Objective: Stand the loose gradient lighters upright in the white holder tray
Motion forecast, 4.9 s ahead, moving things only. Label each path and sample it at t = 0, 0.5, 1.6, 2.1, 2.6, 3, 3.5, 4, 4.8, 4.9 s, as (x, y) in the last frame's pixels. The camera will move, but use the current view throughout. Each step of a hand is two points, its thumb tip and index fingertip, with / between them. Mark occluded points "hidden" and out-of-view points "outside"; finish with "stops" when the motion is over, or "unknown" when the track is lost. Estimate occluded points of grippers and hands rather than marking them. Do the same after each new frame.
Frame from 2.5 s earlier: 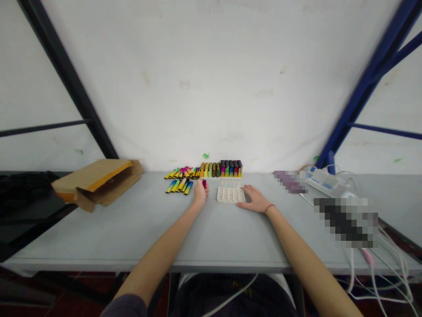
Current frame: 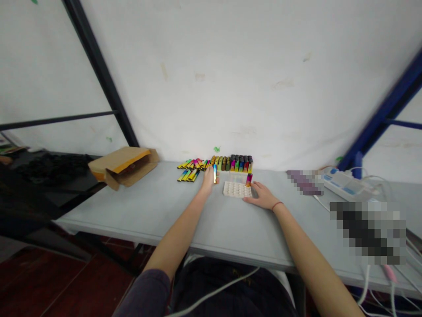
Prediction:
blue-yellow gradient lighter: (215, 173) (215, 175) (236, 177) (247, 185) (248, 181) stops
blue-yellow gradient lighter: (194, 176) (194, 176) (194, 176) (194, 176) (194, 176) (198, 175) (201, 173) (207, 175) (221, 172) (225, 173)
left hand: (211, 164)/(216, 169) (213, 167)/(216, 177) (239, 175)/(240, 176) (248, 184)/(250, 179) (248, 182)/(251, 176) (210, 172)/(209, 168) (198, 176)/(197, 176) (206, 177)/(203, 177) (225, 167)/(226, 171) (223, 166)/(226, 172)

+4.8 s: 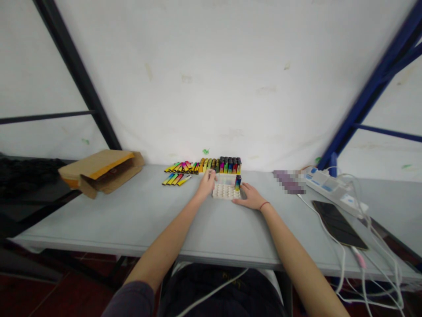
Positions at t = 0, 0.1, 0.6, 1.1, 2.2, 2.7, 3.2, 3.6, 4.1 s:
blue-yellow gradient lighter: (210, 175) (214, 176) (206, 178) (206, 178) (237, 186) stops
silver-yellow gradient lighter: (184, 180) (184, 180) (184, 180) (184, 180) (184, 180) (184, 180) (193, 178) (204, 174) (206, 179)
left hand: (214, 169)/(216, 174) (213, 168)/(215, 175) (204, 171)/(208, 179) (202, 172)/(205, 179) (238, 186)/(239, 180) (221, 178)/(221, 172) (195, 181)/(194, 181) (212, 171)/(208, 175) (205, 169)/(208, 180)

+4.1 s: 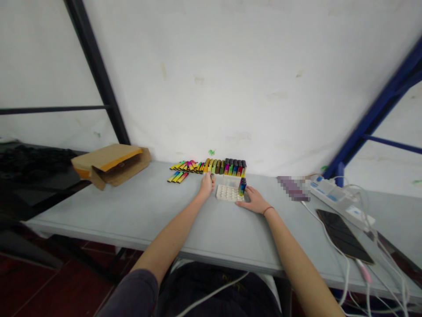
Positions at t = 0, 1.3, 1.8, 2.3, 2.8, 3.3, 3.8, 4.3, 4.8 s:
silver-yellow gradient lighter: (212, 179) (234, 186) (241, 192) stops
red-yellow gradient lighter: (183, 177) (183, 177) (183, 177) (183, 177) (188, 176) (194, 178) (216, 177) (212, 180) (209, 179)
left hand: (210, 169)/(213, 180) (241, 186)/(241, 182) (242, 192)/(244, 185) (235, 184)/(237, 178) (188, 178)/(184, 175) (196, 178)/(191, 178) (217, 168)/(218, 176) (208, 166)/(212, 176) (207, 171)/(209, 179)

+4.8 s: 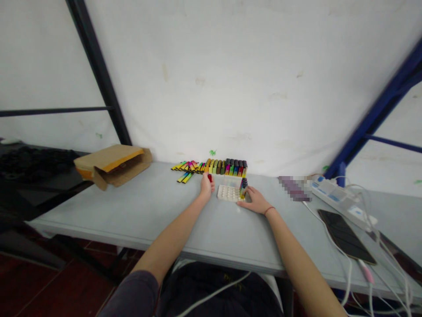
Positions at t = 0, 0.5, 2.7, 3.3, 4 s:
red-yellow gradient lighter: (210, 179) (209, 178) (243, 195) stops
green-yellow gradient lighter: (187, 178) (187, 178) (187, 178) (197, 179) (210, 173)
left hand: (208, 171)/(210, 180) (206, 173)/(209, 179) (230, 180)/(234, 177) (199, 179)/(197, 181) (213, 171)/(215, 176)

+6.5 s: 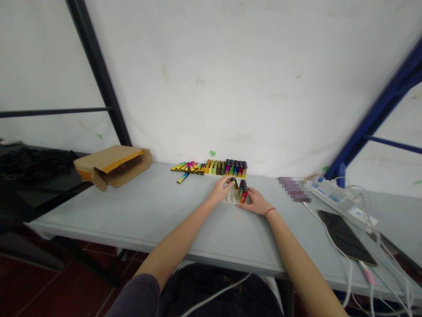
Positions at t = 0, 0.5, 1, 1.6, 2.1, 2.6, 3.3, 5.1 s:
blue-yellow gradient lighter: (183, 178) (183, 178) (183, 178) (196, 177) (210, 177) (208, 179) (207, 178) (237, 187)
left hand: (234, 183)/(235, 178) (236, 186)/(240, 179) (207, 171)/(208, 168) (199, 176)/(198, 179) (210, 168)/(211, 174) (207, 170)/(209, 180) (204, 172)/(207, 179) (234, 185)/(237, 177)

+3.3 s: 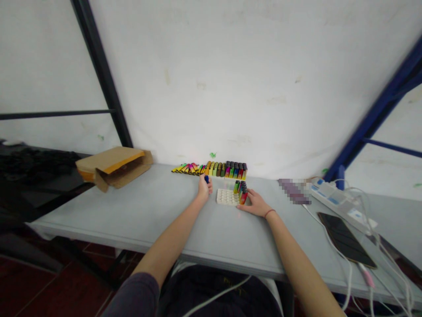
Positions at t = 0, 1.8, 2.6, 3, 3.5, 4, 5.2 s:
blue-yellow gradient lighter: (207, 180) (237, 188) stops
bunch of gradient lighters: (182, 169) (182, 169) (180, 168) (179, 168) (177, 167) (169, 187) (192, 181)
left hand: (204, 173)/(208, 181) (234, 187)/(237, 179) (192, 165)/(193, 164) (188, 167)/(189, 163) (182, 170)/(185, 167) (173, 189)/(173, 185) (201, 197)/(202, 184)

